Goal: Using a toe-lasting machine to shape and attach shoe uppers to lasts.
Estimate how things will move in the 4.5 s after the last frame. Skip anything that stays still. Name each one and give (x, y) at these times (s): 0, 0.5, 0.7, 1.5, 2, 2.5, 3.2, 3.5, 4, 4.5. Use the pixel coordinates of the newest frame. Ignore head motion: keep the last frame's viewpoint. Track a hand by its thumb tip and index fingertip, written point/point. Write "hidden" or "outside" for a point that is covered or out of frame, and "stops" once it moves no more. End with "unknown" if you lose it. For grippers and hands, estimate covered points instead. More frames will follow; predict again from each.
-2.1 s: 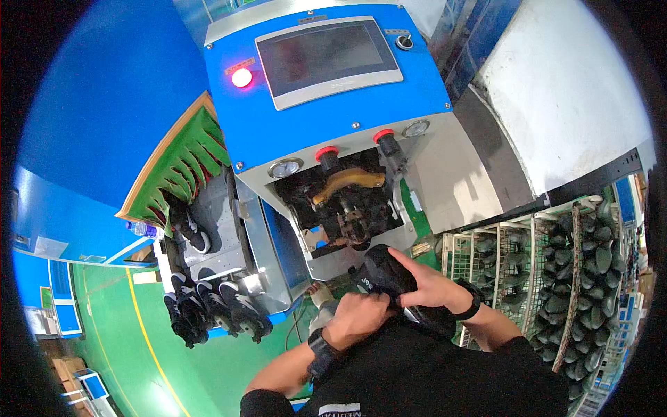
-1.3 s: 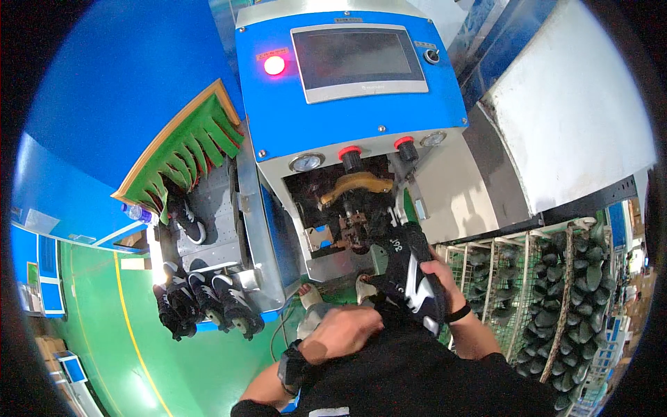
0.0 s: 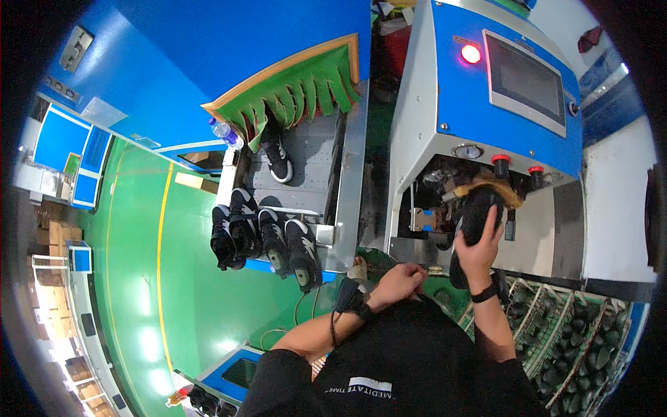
black sneaker with white trim: (479, 227) (434, 316) (400, 296) (424, 313) (324, 244) (323, 225) stops
black sneaker with white trim: (276, 154) (276, 154) (276, 154) (276, 154) (276, 154) (276, 154) (339, 202) (434, 270) (497, 285) (472, 240)
dark green shoe last: hidden hidden hidden hidden hidden hidden hidden (395, 228) (472, 253) (469, 250)
left hand: (429, 272)/(424, 281) (426, 296)/(428, 301) (402, 284)/(400, 284) (398, 303)/(389, 294) (327, 271)/(316, 266) (289, 181)/(277, 182) (339, 238)/(328, 222) (411, 284)/(409, 255) (450, 325)/(437, 335) (424, 257)/(426, 265)
right hand: (460, 237)/(490, 209) (454, 281)/(470, 259) (441, 254)/(457, 237) (495, 369)/(496, 367) (498, 276)/(497, 269) (456, 132)/(477, 103) (390, 235)/(439, 164) (438, 248)/(429, 233) (497, 270)/(501, 245) (461, 231)/(474, 194)

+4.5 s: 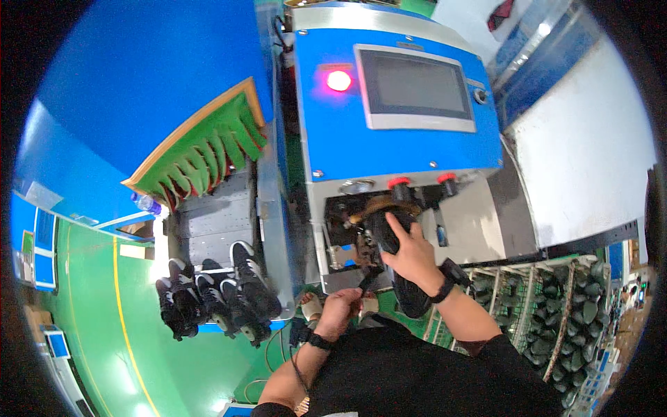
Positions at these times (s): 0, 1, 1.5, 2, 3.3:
black sneaker with white trim: (253, 279) (253, 279) hidden hidden (234, 343)
black sneaker with white trim: (401, 261) (389, 338) (359, 328) (403, 339) (272, 342)
dark green shoe last: (400, 271) (395, 266) (404, 279) (469, 390) hidden
left hand: (358, 288)/(362, 295) (368, 305)/(379, 326) (347, 314)/(349, 316) (389, 332)/(383, 335) (278, 369)/(271, 360)
right hand: (388, 254)/(392, 215) (393, 355)/(398, 327) (400, 319)/(417, 288) (458, 389)/(463, 392) (400, 284)/(401, 276)

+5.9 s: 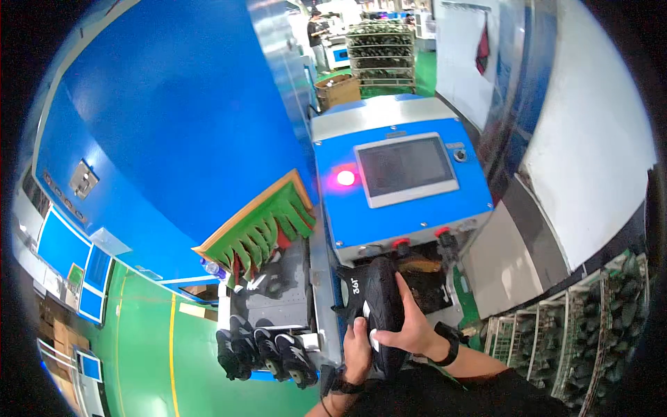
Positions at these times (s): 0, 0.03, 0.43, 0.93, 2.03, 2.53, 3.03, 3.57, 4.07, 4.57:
black sneaker with white trim: (377, 311) (384, 312) (466, 325) (431, 300) (421, 367) (392, 369) (454, 384) (405, 385) (305, 323) (310, 327)
dark green shoe last: (343, 291) (348, 293) (435, 312) hidden (422, 304) (416, 315) outside hidden hidden hidden
left hand: (365, 324)/(363, 322) (366, 321)/(365, 322) (397, 338)/(404, 347) (395, 342)/(393, 349) (402, 341)/(418, 364) (378, 363)/(381, 362) (447, 372)/(435, 373) (363, 391)/(364, 376) (323, 355)/(312, 356) (285, 296)/(272, 300)
right hand: (378, 339)/(402, 274) (382, 334)/(407, 273) (474, 321)/(462, 304) (420, 305)/(424, 267) (423, 382)/(435, 355) (415, 350)/(431, 324) outside (510, 404)/(514, 405) (425, 281)/(425, 262) (363, 244)/(372, 215)

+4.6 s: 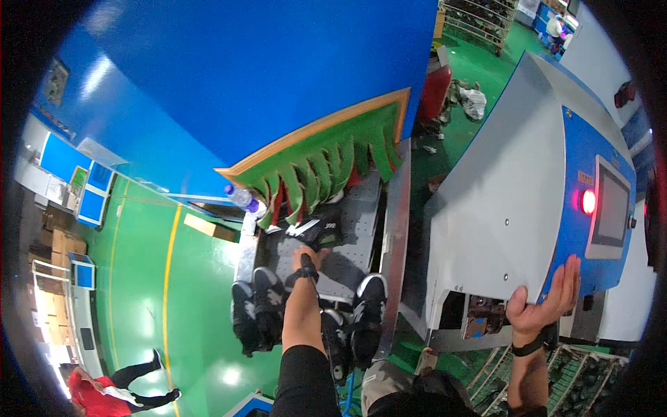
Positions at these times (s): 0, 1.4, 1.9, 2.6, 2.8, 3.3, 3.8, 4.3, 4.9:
black sneaker with white trim: (368, 316) (368, 316) (368, 316) (368, 316) (368, 316) (368, 316) hidden hidden (354, 307)
black sneaker with white trim: (316, 229) (500, 384) (508, 328) (512, 322) (507, 351) (427, 374) (434, 366) (417, 361) (382, 303)
dark green shoe last: hidden (493, 366) (500, 352) (511, 328) (513, 322) (503, 339) outside hidden hidden
left hand: (326, 252)/(307, 251) (474, 397)/(466, 397) (465, 356)/(466, 360) (460, 353)/(461, 358) (476, 364)/(472, 375) (448, 390)/(445, 379) (465, 387)/(452, 394) (448, 396)/(437, 382) (376, 356)/(366, 347)
right hand: (526, 286)/(563, 262) (518, 371)/(506, 371) (505, 332)/(531, 292) (507, 322)/(540, 297) (497, 369)/(530, 352) (493, 357)/(494, 333) outside outside (490, 391)/(492, 385)

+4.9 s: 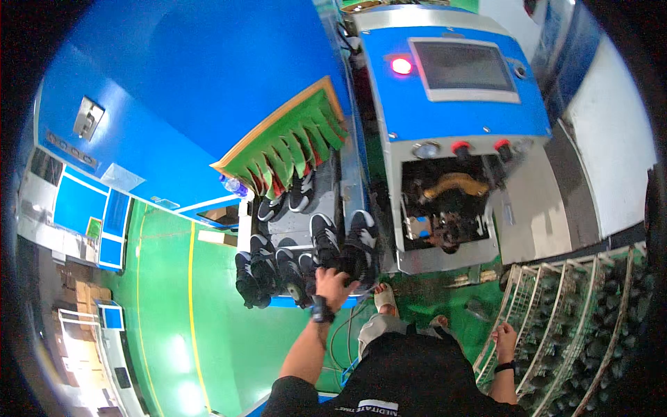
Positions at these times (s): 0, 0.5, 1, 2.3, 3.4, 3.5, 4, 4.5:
black sneaker with white trim: (325, 243) (299, 298) outside hidden hidden hidden hidden hidden
black sneaker with white trim: (360, 248) (328, 304) outside hidden hidden hidden hidden hidden
black sneaker with white trim: (302, 191) (302, 191) (302, 191) (305, 206) (489, 278) (501, 279) (477, 292) (477, 281)
left hand: (355, 287)/(345, 279) (325, 339)/(313, 332) outside (306, 191)/(300, 182) (461, 292)/(453, 294) (446, 259)/(450, 272) (446, 294)/(446, 279) (452, 333)/(435, 329)
right hand: (499, 326)/(501, 321) (477, 282)/(474, 279) (462, 273)/(464, 276) (385, 150)/(390, 125) (482, 283)/(489, 242) (495, 284)/(492, 255) (461, 289)/(466, 252) (474, 284)/(477, 240)

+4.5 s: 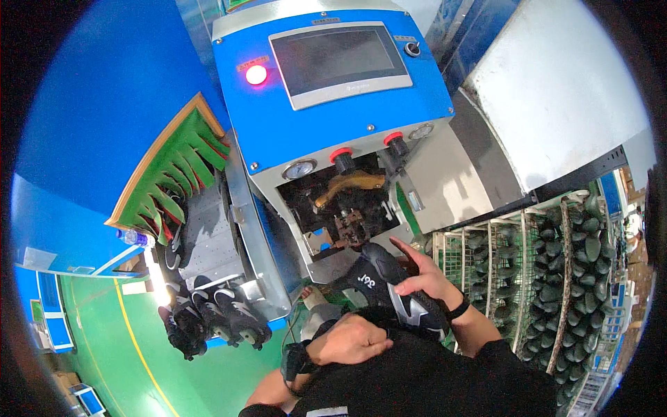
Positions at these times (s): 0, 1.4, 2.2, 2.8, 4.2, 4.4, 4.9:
black sneaker with white trim: (401, 290) (370, 219) (372, 320) (426, 324) (233, 290) (223, 278) (219, 272)
dark green shoe last: hidden hidden (362, 240) (482, 379) hidden hidden hidden
left hand: (391, 345)/(371, 345) (351, 287)/(346, 288) (350, 307)/(355, 310) (394, 315)/(390, 310) (279, 321)/(266, 317) (260, 318)/(257, 311) (194, 239)/(176, 243)
right hand: (400, 288)/(391, 241) (361, 226)/(374, 184) (362, 264)/(363, 242) (465, 377)/(473, 385) (353, 197)/(354, 161) (279, 177)/(283, 132) (284, 178)/(289, 145)

